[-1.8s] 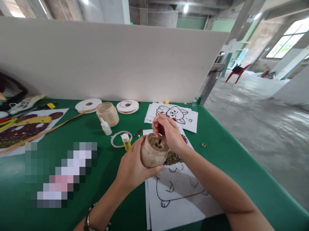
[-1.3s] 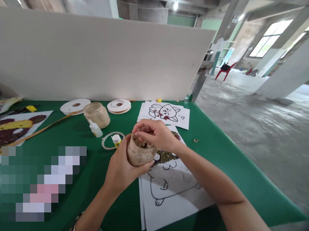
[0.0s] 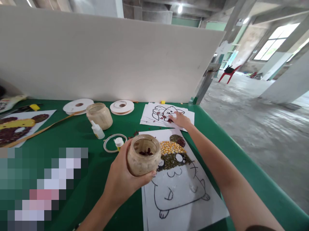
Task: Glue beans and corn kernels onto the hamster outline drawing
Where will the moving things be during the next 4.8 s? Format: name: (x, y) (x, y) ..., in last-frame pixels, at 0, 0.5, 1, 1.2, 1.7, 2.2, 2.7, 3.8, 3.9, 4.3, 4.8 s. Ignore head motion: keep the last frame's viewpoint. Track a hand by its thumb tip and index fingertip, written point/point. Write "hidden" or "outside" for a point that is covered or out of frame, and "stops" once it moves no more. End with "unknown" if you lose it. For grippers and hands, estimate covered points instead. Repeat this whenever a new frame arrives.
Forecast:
beige plastic jar with red beans: (144, 155) (142, 154) (144, 153) (145, 153) (144, 156) (145, 156) (145, 158) (129, 174) stops
handful of red beans: (170, 120) (167, 119) (163, 117) (161, 116) (142, 143) hidden hidden hidden hidden hidden hidden
left hand: (151, 164)/(136, 139) (149, 163)/(135, 139) (150, 163)/(136, 141) (152, 165)/(137, 140) (151, 166)/(138, 141) (152, 168)/(139, 140) (151, 170)/(137, 141) (137, 185)/(122, 157) (138, 184)/(122, 157) (138, 186)/(124, 157) (138, 187)/(124, 158)
right hand: (170, 114)/(173, 112) (159, 117)/(162, 114) (159, 114)/(160, 111) (158, 104)/(154, 111) (139, 131)/(143, 139) (146, 135)/(147, 133) (154, 127)/(154, 123) (150, 126)/(151, 126) (150, 127)/(149, 127) (139, 145)/(136, 148) (145, 127)/(146, 126)

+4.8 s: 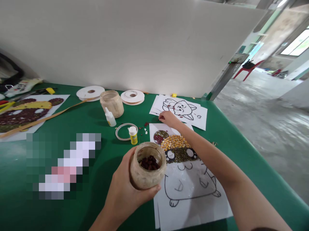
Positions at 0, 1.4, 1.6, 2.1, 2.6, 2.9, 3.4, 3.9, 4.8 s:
beige plastic jar with red beans: (148, 166) (150, 171) (151, 172) (151, 172) (154, 171) (154, 169) (155, 173) (135, 182) (133, 168)
left hand: (154, 178)/(140, 148) (155, 186)/(143, 149) (154, 187)/(143, 150) (157, 188)/(144, 150) (159, 187)/(147, 151) (159, 183)/(147, 150) (160, 187)/(148, 153) (146, 199)/(126, 154) (140, 179)/(125, 150)
right hand: (157, 120)/(157, 119) (135, 128)/(139, 122) (137, 126)/(139, 122) (136, 122)/(136, 119) (158, 101)/(156, 101) (163, 102)/(170, 120) (150, 137)/(138, 150) (168, 128)/(165, 130) (167, 130)/(164, 133)

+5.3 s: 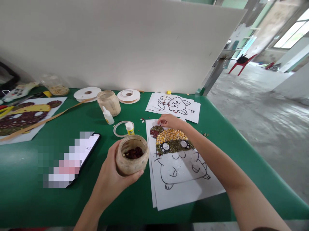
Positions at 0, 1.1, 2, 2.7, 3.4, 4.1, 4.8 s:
right hand: (161, 125)/(158, 126) (138, 132)/(137, 128) (144, 128)/(141, 128) (152, 117)/(146, 116) (142, 119)/(140, 121) (134, 150)/(135, 154) (138, 117)/(136, 117)

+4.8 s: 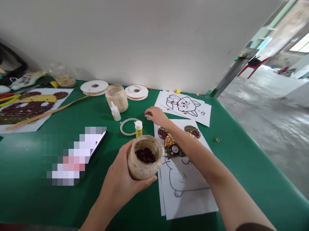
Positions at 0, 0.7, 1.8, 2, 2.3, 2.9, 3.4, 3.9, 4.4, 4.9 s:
right hand: (147, 115)/(145, 115) (153, 112)/(151, 113) (129, 118)/(127, 121) (134, 114)/(131, 115) (142, 122)/(141, 125) (155, 110)/(151, 108) (154, 105)/(151, 107) (173, 104)/(167, 106) (180, 112)/(182, 109) (142, 158)/(138, 166)

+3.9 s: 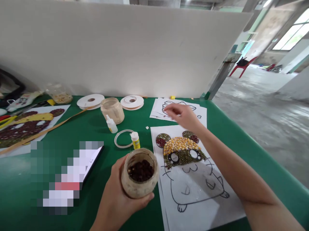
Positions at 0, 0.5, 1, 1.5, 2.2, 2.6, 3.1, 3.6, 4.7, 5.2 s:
beige plastic jar with red beans: (140, 173) (140, 175) (137, 176) (138, 176) (138, 179) (138, 175) (139, 178) (139, 178) (139, 179) (140, 182)
right hand: (166, 113)/(162, 115) (176, 119)/(178, 115) (135, 176)/(132, 185) (161, 109)/(158, 115) (163, 110)/(165, 108) (162, 110)/(164, 107) (129, 175)/(132, 174) (166, 111)/(172, 107) (168, 98)/(167, 101) (129, 180)/(133, 178)

